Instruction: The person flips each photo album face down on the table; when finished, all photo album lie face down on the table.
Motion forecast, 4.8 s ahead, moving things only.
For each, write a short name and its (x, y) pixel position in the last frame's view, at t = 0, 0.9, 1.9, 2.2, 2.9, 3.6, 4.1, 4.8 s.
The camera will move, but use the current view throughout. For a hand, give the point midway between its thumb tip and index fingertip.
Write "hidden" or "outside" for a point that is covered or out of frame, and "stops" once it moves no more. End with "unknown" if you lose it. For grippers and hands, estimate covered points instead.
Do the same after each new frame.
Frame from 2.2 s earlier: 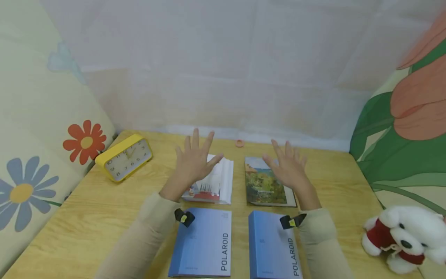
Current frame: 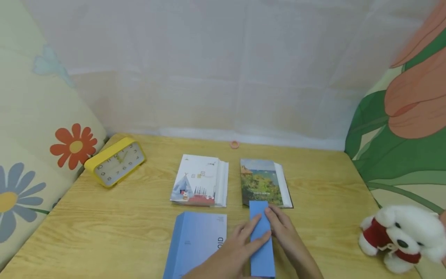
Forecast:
blue Polaroid photo album: (262, 240) (269, 239) (275, 247) stops
blue Polaroid photo album: (197, 247) (197, 247) (197, 247) (197, 247) (199, 246) (194, 242) (207, 240) (213, 240)
left hand: (255, 251) (251, 242) (241, 238) (189, 223) (172, 249) (185, 252) (190, 237) (194, 245)
right hand: (251, 203) (254, 200) (264, 210) (228, 206) (200, 217) (192, 201) (194, 201) (208, 201)

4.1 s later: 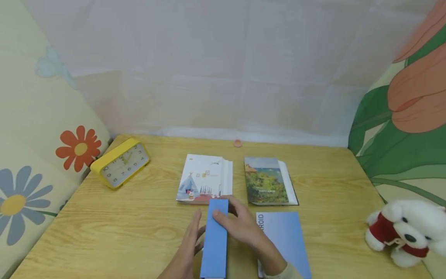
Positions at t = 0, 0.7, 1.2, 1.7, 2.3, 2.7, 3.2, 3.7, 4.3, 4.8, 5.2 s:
green landscape-painting photo album: (269, 181) (269, 181) (269, 181) (269, 181) (268, 182) (269, 181) (257, 175) (264, 175) (264, 173) (269, 174) (268, 183)
left hand: (199, 235) (202, 244) (194, 249) unknown
right hand: (200, 200) (214, 199) (210, 211) (227, 194) (259, 154) (255, 159) (242, 152) (249, 145) (251, 146) (254, 146) (259, 162)

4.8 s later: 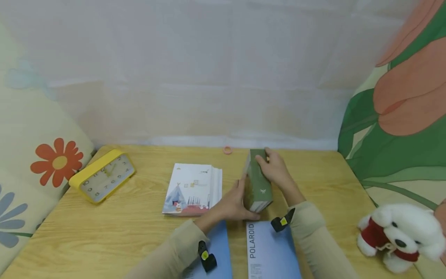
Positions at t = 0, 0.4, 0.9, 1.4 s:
green landscape-painting photo album: (259, 181) (259, 190) stops
left hand: (239, 191) (237, 197) (234, 197) (179, 183)
right hand: (244, 152) (249, 169) (251, 173) (214, 154)

